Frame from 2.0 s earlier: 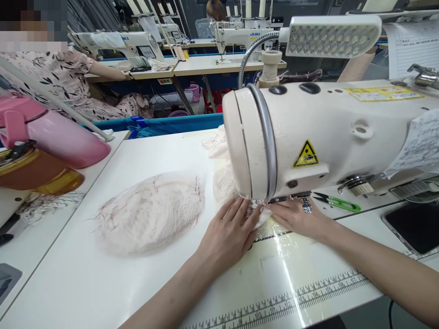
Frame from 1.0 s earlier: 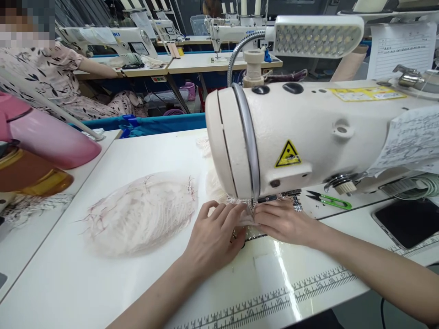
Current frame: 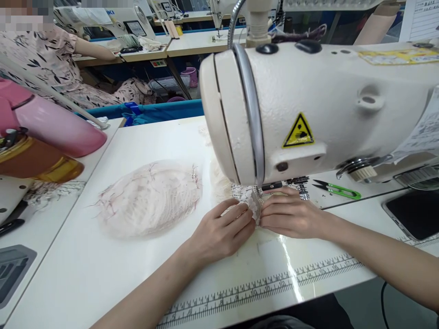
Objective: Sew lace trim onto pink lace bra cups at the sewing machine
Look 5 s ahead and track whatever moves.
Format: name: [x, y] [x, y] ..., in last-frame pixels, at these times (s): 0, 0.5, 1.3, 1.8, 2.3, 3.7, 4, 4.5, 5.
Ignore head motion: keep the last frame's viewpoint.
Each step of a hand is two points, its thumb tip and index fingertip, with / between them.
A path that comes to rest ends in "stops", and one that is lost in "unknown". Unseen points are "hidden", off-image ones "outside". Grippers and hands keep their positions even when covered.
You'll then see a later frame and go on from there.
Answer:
pink lace bra cup: [244, 199] [248, 207] [248, 211] [250, 208] [248, 207] [224, 185] [223, 183] stops
left hand: [251, 223]/[255, 223] [246, 221]/[260, 199] [247, 219]/[262, 197] [247, 217]/[261, 195] [247, 220]/[262, 197] [247, 208]/[253, 195] [250, 209]/[258, 195] [252, 207]/[256, 192] [251, 206]/[255, 193]
right hand: [265, 224]/[261, 225] [266, 221]/[260, 226] [268, 215]/[261, 223] [273, 203]/[270, 213] [273, 199]/[272, 202] [271, 196]/[263, 200] [274, 191]/[259, 194] [272, 193]/[257, 186] [266, 202]/[260, 194]

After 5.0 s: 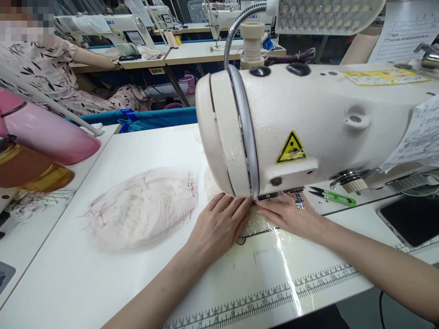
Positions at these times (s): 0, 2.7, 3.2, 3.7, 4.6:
pink lace bra cup: [141, 209] [145, 203] [151, 197] [15, 214] [270, 250]
left hand: [249, 214]/[252, 201] [177, 207]/[180, 204] [172, 202]/[178, 212] outside [275, 255]/[280, 233]

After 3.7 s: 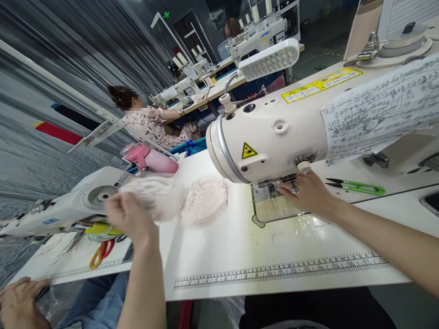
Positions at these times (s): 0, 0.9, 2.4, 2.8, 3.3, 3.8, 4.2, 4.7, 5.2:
pink lace bra cup: [154, 198] [278, 227] [269, 222] [268, 222] [269, 221] [261, 207] [263, 201] [260, 198] [255, 199]
left hand: [131, 193]/[141, 189] [285, 234]/[289, 217] [275, 209]/[273, 192] [275, 210]/[274, 192] [275, 209]/[274, 191] [275, 241]/[276, 239] [252, 226]/[257, 222] [275, 219]/[272, 217] [264, 213]/[268, 216]

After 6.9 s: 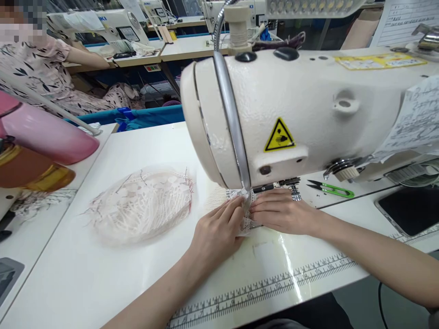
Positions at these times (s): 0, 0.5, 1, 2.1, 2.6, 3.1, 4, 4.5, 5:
pink lace bra cup: [240, 205] [241, 206] [242, 202] [237, 198] [233, 194] [226, 194] [227, 193] [229, 193] [227, 190]
left hand: [234, 224]/[247, 213] [233, 218]/[245, 209] [242, 218]/[254, 199] [243, 217]/[254, 201] [242, 217]/[251, 200] [245, 215]/[250, 197] [250, 213]/[254, 195] [245, 215]/[252, 204] [244, 212]/[250, 201]
right hand: [259, 216]/[251, 221] [261, 210]/[253, 215] [266, 203]/[257, 209] [267, 199]/[256, 198] [261, 208]/[251, 213] [262, 205]/[258, 210] [266, 197]/[259, 200] [268, 198]/[258, 200] [262, 202]/[251, 201]

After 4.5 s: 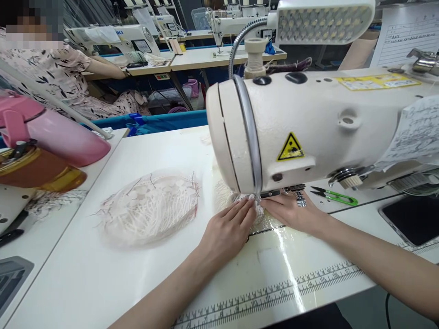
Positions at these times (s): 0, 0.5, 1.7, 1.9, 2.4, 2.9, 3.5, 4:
pink lace bra cup: [235, 197] [232, 195] [233, 194] [233, 194] [227, 189] [225, 188] [224, 190] [220, 190]
left hand: [250, 220]/[257, 209] [250, 216]/[255, 205] [250, 214]/[255, 202] [252, 214]/[255, 201] [254, 214]/[257, 200] [253, 217]/[261, 202] [256, 216]/[254, 199] [257, 216]/[253, 198]
right hand: [273, 203]/[262, 204] [267, 208]/[256, 206] [270, 207]/[256, 211] [270, 205]/[259, 210] [273, 201]/[258, 205] [269, 202]/[258, 203] [262, 213]/[255, 201] [263, 208]/[256, 196]

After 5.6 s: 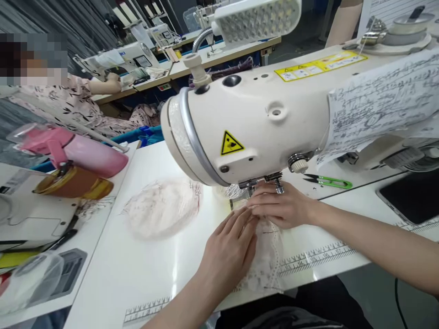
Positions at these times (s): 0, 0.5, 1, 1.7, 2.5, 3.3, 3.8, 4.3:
pink lace bra cup: [261, 251] [252, 232] [247, 222] [245, 222] [239, 211] [239, 204] [243, 210] [242, 207]
left hand: [252, 235]/[259, 220] [250, 221]/[256, 202] [247, 212]/[253, 193] [246, 209]/[252, 191] [250, 242]/[250, 216] [231, 210]/[247, 210] [241, 214]/[254, 196] [243, 215]/[255, 193]

